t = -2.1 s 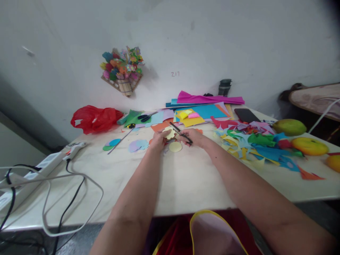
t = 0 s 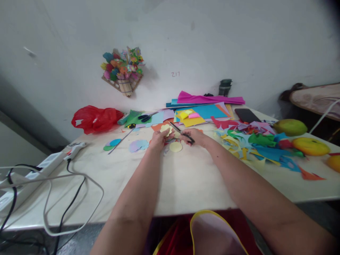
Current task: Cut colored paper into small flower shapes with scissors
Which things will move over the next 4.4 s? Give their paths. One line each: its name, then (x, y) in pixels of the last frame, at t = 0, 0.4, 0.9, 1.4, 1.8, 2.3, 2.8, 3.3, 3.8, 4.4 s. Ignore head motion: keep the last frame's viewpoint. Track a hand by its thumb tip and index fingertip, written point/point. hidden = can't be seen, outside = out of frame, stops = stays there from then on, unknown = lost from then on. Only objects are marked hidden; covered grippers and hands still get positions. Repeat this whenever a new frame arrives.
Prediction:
black-handled scissors: (181, 132) (181, 132) (182, 132) (182, 133) (182, 133) (184, 127) (186, 126) (181, 131) stops
pale yellow paper flower: (166, 130) (168, 130) (171, 132) (171, 132) (172, 132) (177, 138) (175, 129) (168, 125) stops
left hand: (171, 129)/(170, 129) (172, 129)/(171, 130) (174, 131)/(173, 131) (173, 132)/(173, 131) (174, 133)/(173, 132) (182, 140)/(180, 138) (176, 133)/(175, 132) (172, 128)/(170, 128) stops
right hand: (177, 139)/(182, 139) (177, 138)/(182, 138) (177, 139)/(182, 139) (177, 140)/(182, 140) (178, 139)/(182, 138) (180, 135)/(181, 128) (179, 131)/(183, 128) (177, 136)/(181, 137) stops

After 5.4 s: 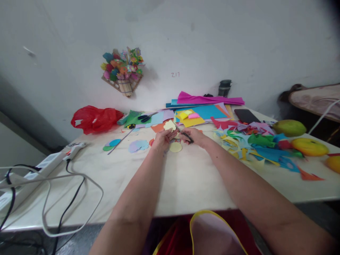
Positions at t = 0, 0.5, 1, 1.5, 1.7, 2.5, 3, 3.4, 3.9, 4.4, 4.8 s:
pale yellow paper flower: (169, 126) (170, 126) (171, 128) (172, 130) stops
left hand: (172, 129)/(171, 128) (172, 129)/(171, 128) (172, 129)/(171, 128) (173, 130)/(170, 131) stops

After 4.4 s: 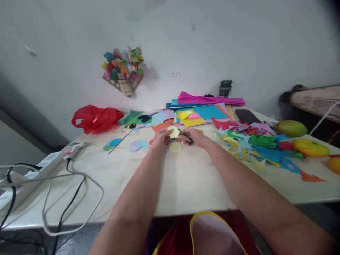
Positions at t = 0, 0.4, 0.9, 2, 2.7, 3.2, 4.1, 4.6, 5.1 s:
left hand: (174, 130)/(168, 134) (173, 129)/(168, 133) (172, 129)/(168, 132) (171, 127)/(170, 129) (167, 129)/(170, 126) (164, 132)/(169, 125) (172, 132)/(175, 127) (177, 135)/(180, 131) (173, 130)/(177, 131)
right hand: (176, 139)/(180, 138) (177, 137)/(181, 138) (176, 138)/(181, 138) (179, 137)/(181, 136) (188, 134)/(189, 130) (189, 136)/(191, 133) (185, 131)/(185, 133) (181, 134)/(181, 134) (180, 132)/(180, 129)

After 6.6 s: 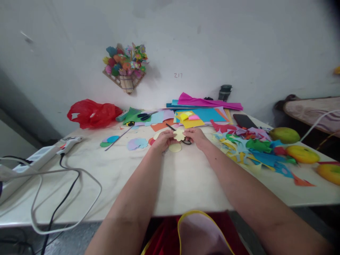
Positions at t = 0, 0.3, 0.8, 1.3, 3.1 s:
pale yellow paper flower: (179, 135) (178, 133) (177, 131) (157, 123) (136, 140)
left hand: (176, 135)/(174, 134) (170, 125)/(175, 131) (176, 134)/(174, 133) (155, 122)/(153, 123) (159, 131)/(161, 133)

